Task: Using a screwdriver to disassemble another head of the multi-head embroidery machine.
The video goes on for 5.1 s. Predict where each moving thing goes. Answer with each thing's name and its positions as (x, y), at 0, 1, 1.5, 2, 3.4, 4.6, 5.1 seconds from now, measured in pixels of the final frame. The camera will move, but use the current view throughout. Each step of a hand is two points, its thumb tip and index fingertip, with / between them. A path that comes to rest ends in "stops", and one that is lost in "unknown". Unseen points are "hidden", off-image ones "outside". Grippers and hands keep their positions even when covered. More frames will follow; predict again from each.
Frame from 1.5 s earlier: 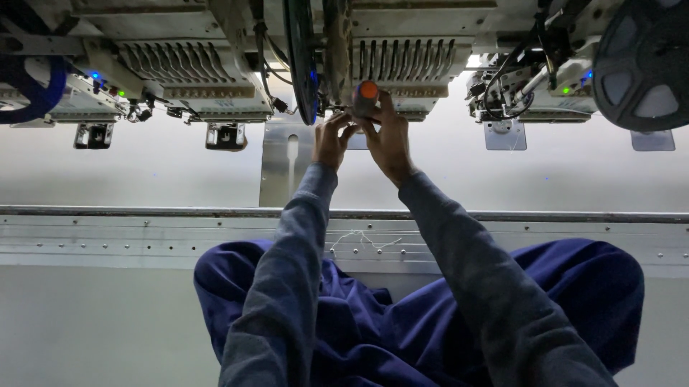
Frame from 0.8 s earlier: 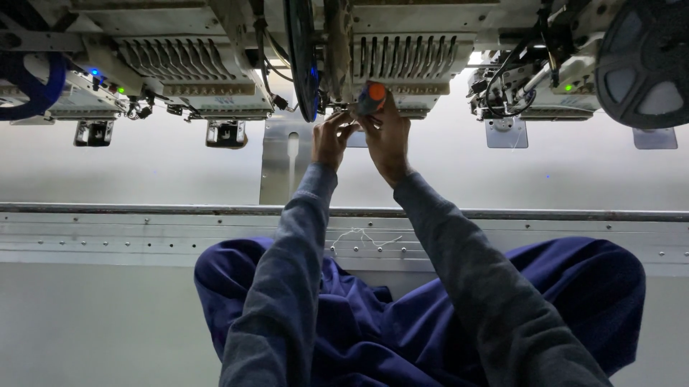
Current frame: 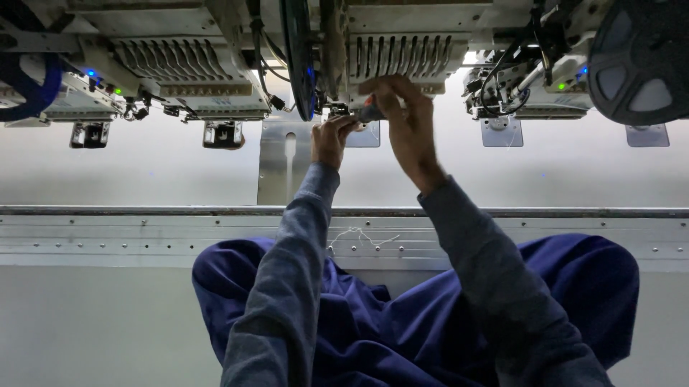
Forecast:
grey and orange screwdriver: (368, 111) (372, 98) (344, 96) (343, 95) (377, 98) (448, 124) (436, 126)
left hand: (360, 121)/(360, 118) (358, 120)/(357, 109) (349, 117)/(348, 112) (349, 122)/(347, 112) (359, 123)/(355, 121) (361, 208)/(363, 204) (344, 190)/(351, 186)
right hand: (382, 90)/(362, 75) (378, 61)/(366, 67) (414, 37)/(404, 46) (384, 91)/(395, 82) (344, 115)/(351, 110) (401, 139)/(405, 135) (396, 142)/(399, 139)

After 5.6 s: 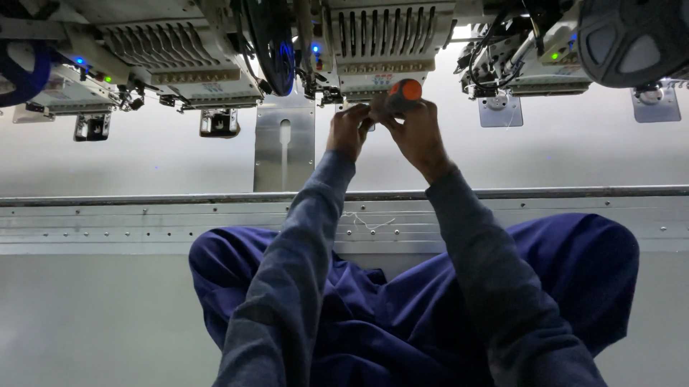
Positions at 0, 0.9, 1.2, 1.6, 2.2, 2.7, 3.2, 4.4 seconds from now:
grey and orange screwdriver: (398, 101) (372, 90) (377, 88) (377, 81) (370, 72) (354, 66) (362, 71) (363, 68)
left hand: (379, 118)/(380, 112) (382, 100)/(381, 101) (375, 100)/(382, 98) (380, 101)/(383, 95) (376, 100)/(374, 97) (363, 101)/(371, 105) (377, 105)/(377, 102) (379, 96)/(380, 96)
right hand: (372, 112)/(377, 103) (375, 88)/(358, 71) (380, 89)/(361, 74) (382, 81)/(361, 64) (362, 56)/(349, 52) (348, 25)/(342, 66) (351, 33)/(358, 77) (354, 30)/(354, 74)

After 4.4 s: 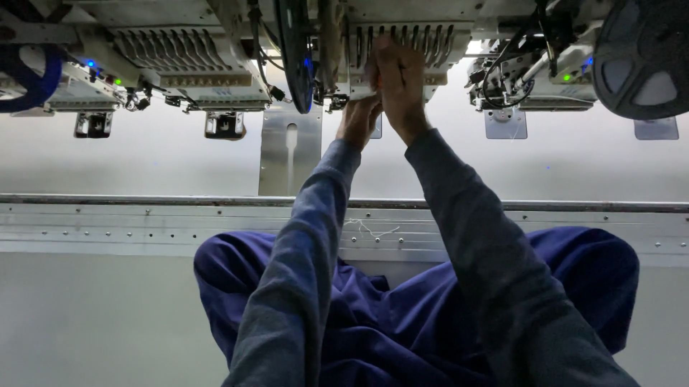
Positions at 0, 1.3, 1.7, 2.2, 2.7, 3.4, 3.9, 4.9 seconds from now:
grey and orange screwdriver: (374, 77) (379, 80) (387, 88) (396, 87) (397, 99) (394, 88) (394, 85) (396, 92)
left hand: (386, 103)/(387, 103) (385, 102)/(385, 98) (390, 105)/(391, 97) (389, 111)/(394, 99) (390, 113)/(384, 111) (385, 107)/(385, 101) (390, 109)/(383, 100) (396, 113)/(392, 106)
right hand: (372, 44)/(368, 86) (373, 60)/(370, 76) (394, 85)/(390, 57) (416, 89)/(409, 49) (380, 107)/(388, 97) (377, 106)/(394, 92) (383, 97)/(402, 86) (385, 101)/(404, 81)

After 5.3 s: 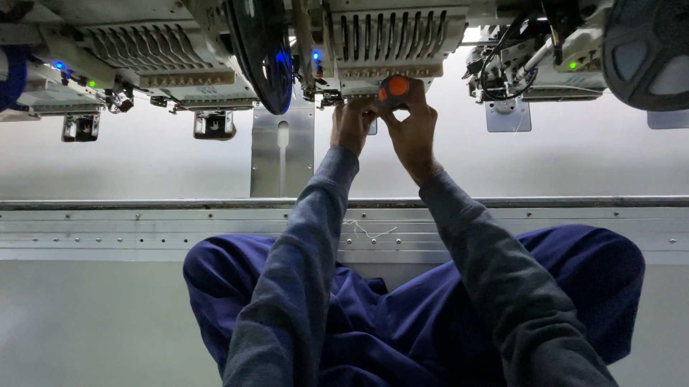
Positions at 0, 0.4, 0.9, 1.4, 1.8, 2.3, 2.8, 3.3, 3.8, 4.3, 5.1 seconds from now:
grey and orange screwdriver: (393, 94) (385, 96) (393, 86) (383, 96) (421, 78) (408, 88) (395, 95) (415, 82) (404, 92) (424, 90) (400, 77)
left hand: (386, 114)/(385, 111) (360, 114)/(370, 103) (387, 75)/(389, 70) (379, 19)/(377, 18) (315, 106)/(322, 92) (377, 94)/(376, 79) (365, 59)/(383, 75) (351, 102)/(359, 103) (311, 142)/(329, 138) (329, 145)/(341, 143) (360, 116)/(366, 116)
right hand: (370, 101)/(394, 83) (364, 104)/(389, 81) (368, 96)/(395, 75) (372, 106)/(382, 90) (392, 91)/(394, 91) (386, 97)/(397, 94) (379, 101)/(391, 95) (385, 91)/(392, 93) (385, 99)/(381, 99) (394, 88)/(391, 94) (371, 84)/(369, 93)

